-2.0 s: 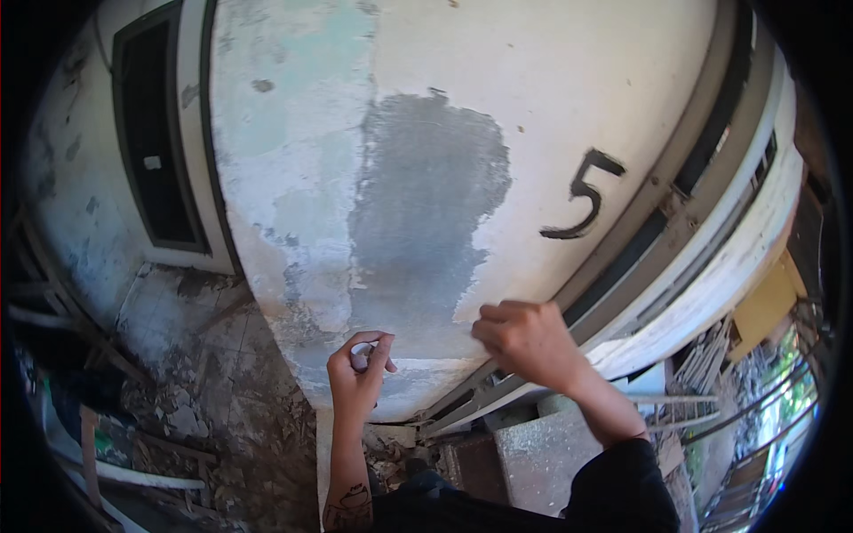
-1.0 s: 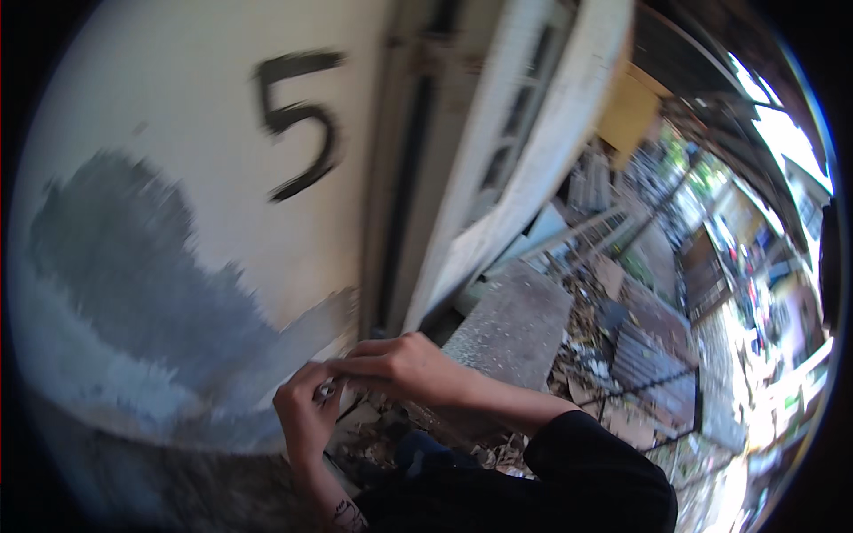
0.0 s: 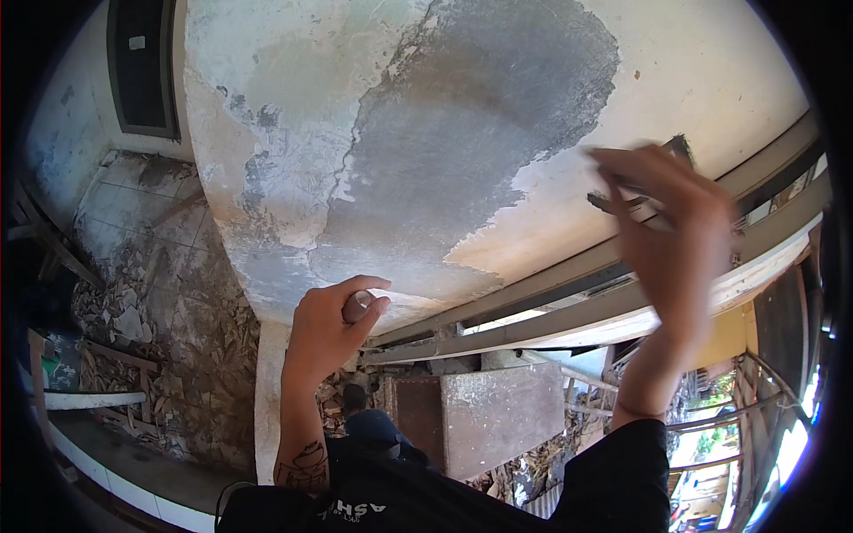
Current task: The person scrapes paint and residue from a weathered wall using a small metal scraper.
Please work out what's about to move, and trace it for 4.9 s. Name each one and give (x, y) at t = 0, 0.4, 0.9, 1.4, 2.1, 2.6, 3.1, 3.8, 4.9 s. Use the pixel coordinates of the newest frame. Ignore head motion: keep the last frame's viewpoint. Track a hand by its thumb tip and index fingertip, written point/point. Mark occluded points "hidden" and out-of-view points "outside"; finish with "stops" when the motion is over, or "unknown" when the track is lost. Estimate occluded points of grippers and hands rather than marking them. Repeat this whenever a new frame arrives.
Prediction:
small metal scraper: (624, 187) (547, 178) (606, 190) (621, 175) (604, 189) (505, 208) (615, 205) (606, 199) (539, 207)
left hand: (379, 301)/(384, 284) (368, 303)/(373, 287) (364, 307)/(371, 290) (372, 305)/(376, 290) (366, 310)/(375, 293) (365, 309)/(375, 292) (370, 308)/(378, 290) (376, 313)/(374, 301) (386, 315)/(382, 302)
right hand: (599, 170)/(585, 153) (565, 180)/(553, 171) (601, 181)/(588, 167) (626, 188)/(614, 167) (607, 192)/(597, 176) (528, 211)/(513, 202) (620, 210)/(611, 195) (612, 204)/(605, 186) (548, 214)/(540, 202)

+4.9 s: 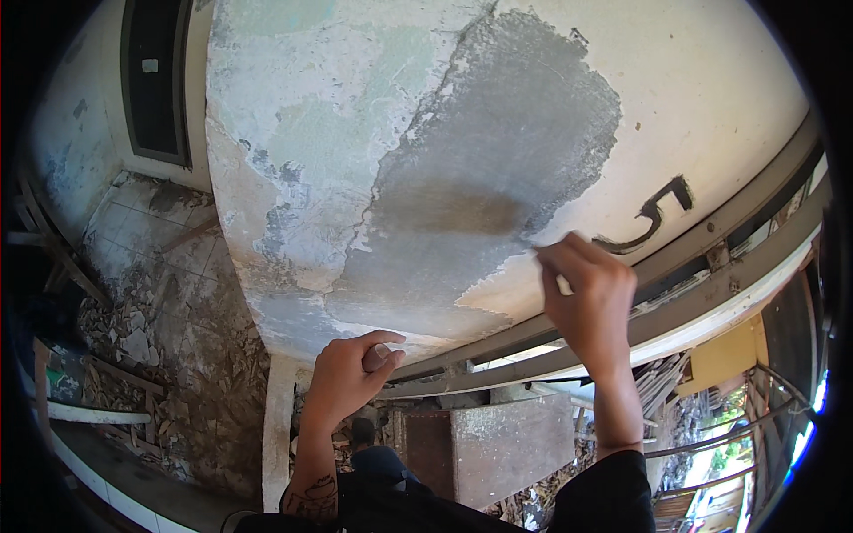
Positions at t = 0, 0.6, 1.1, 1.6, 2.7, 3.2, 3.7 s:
small metal scraper: (544, 256) (555, 257) (556, 268) (511, 281) (532, 273) (516, 284) (537, 277)
left hand: (400, 357)/(395, 344) (392, 356)/(388, 343) (386, 356)/(396, 339) (391, 357)/(397, 342) (380, 354)/(386, 340) stops
right hand: (552, 263)/(545, 252) (571, 260)/(559, 249) (567, 275)/(559, 268) (531, 285)/(520, 282) (549, 280)/(537, 268) (528, 290)/(519, 281) (551, 294)/(544, 288)

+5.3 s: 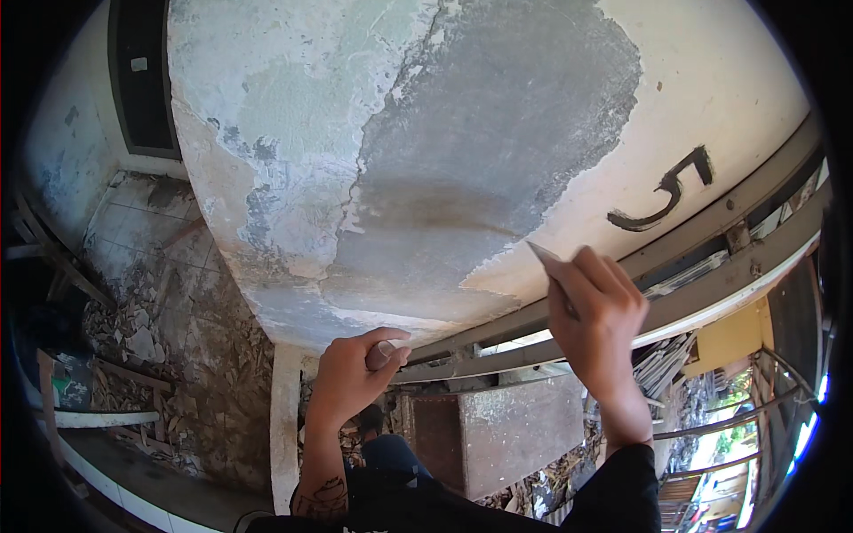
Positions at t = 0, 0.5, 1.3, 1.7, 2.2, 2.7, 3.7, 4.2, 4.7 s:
small metal scraper: (549, 264) (546, 269) (634, 232) (455, 381) (389, 424) (404, 398) (374, 407) (457, 333) (474, 298)
small folded piece of sandpaper: (381, 353) (377, 355) (383, 344) (363, 319) (362, 300) (356, 319) (337, 392) (383, 360) (474, 314)
left hand: (400, 351)/(407, 335) (397, 353)/(399, 337) (404, 341)/(404, 328) (388, 313)/(365, 302) (393, 300)/(391, 294) (371, 312)/(375, 302) (345, 401)/(351, 388) (408, 370)/(401, 362) (488, 313)/(478, 307)
right hand: (569, 282)/(563, 274) (565, 277)/(558, 278) (639, 234)/(637, 236) (453, 385)/(451, 378) (391, 430)/(385, 422) (404, 405)/(396, 395) (378, 420)/(369, 407) (460, 339)/(454, 332) (482, 307)/(465, 296)

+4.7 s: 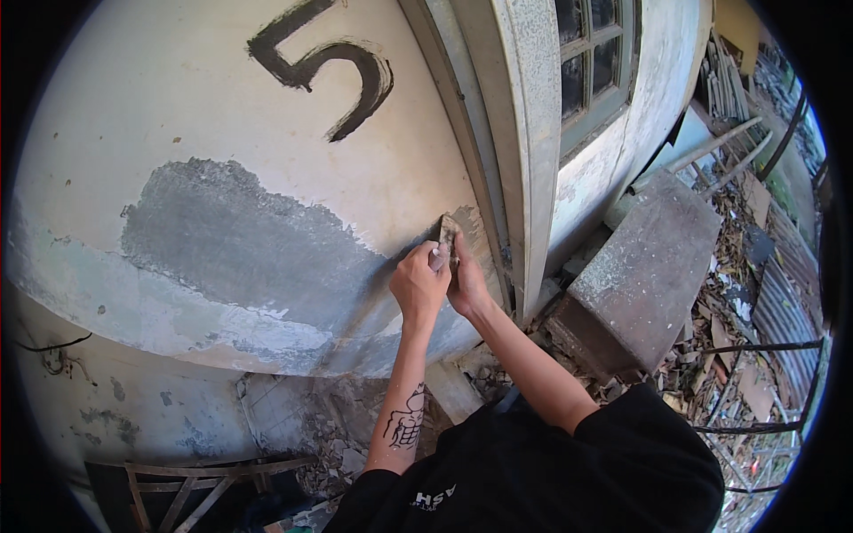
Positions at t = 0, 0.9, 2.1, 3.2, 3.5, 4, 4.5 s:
small metal scraper: (446, 237) (452, 231) (460, 225) stops
small folded piece of sandpaper: (437, 257) (453, 245) (461, 244) (470, 240) (470, 239) (464, 241) (464, 244)
left hand: (445, 246)/(437, 248) (451, 244)/(444, 249) (461, 235)/(456, 244) (468, 236)/(463, 238) (467, 236)/(463, 239) (464, 234)/(458, 241) (464, 235)/(459, 245)
right hand: (458, 237)/(439, 243) (455, 235)/(443, 247) (468, 227)/(455, 236) stops

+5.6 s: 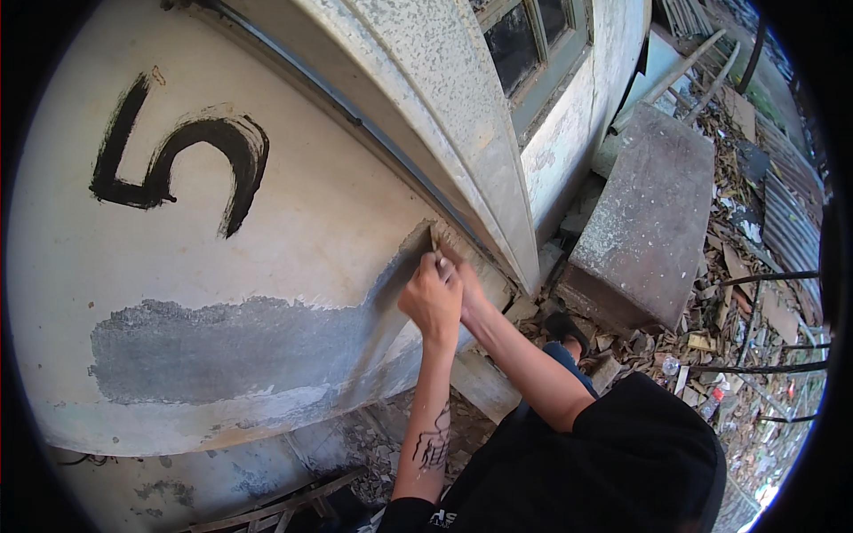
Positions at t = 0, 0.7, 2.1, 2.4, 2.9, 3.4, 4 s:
small metal scraper: (436, 244) (430, 257) (440, 253) (438, 252) (439, 259) stops
right hand: (441, 246)/(434, 261) (443, 250)/(435, 264) (448, 250)/(438, 260) (447, 251)/(439, 262) (448, 257)/(440, 260) (453, 257)/(442, 264) (457, 253)/(445, 261)

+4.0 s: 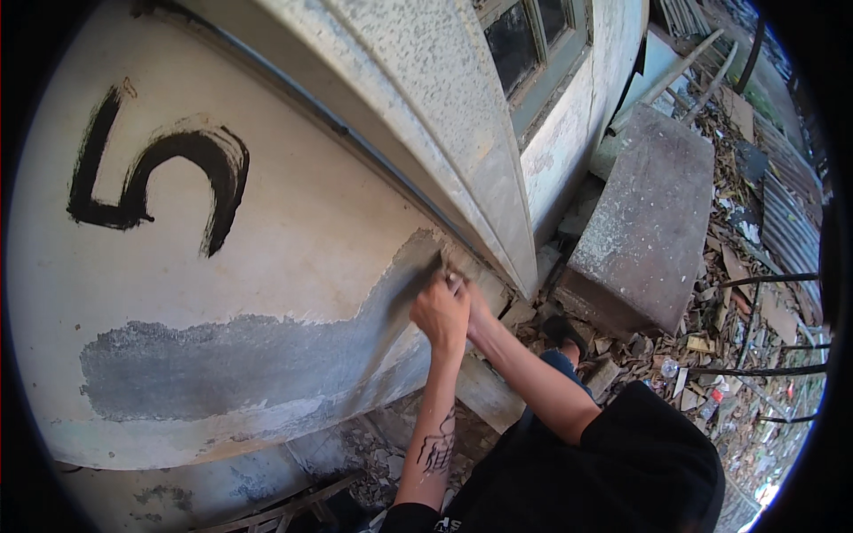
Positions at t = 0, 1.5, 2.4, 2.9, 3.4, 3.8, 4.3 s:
small metal scraper: (445, 264) (450, 271) (453, 266) (453, 277) (452, 282) (453, 280) (454, 273)
small folded piece of sandpaper: (453, 282) (459, 291) (459, 285) (460, 294) (459, 300) (463, 300) (464, 293)
left hand: (455, 274)/(448, 279) (459, 280)/(455, 288) stops
right hand: (457, 259)/(445, 267) (460, 266)/(452, 274) (455, 273)/(448, 273) (455, 280)/(446, 277) (455, 283)/(447, 274) (457, 280)/(451, 289) (456, 276)/(447, 278)

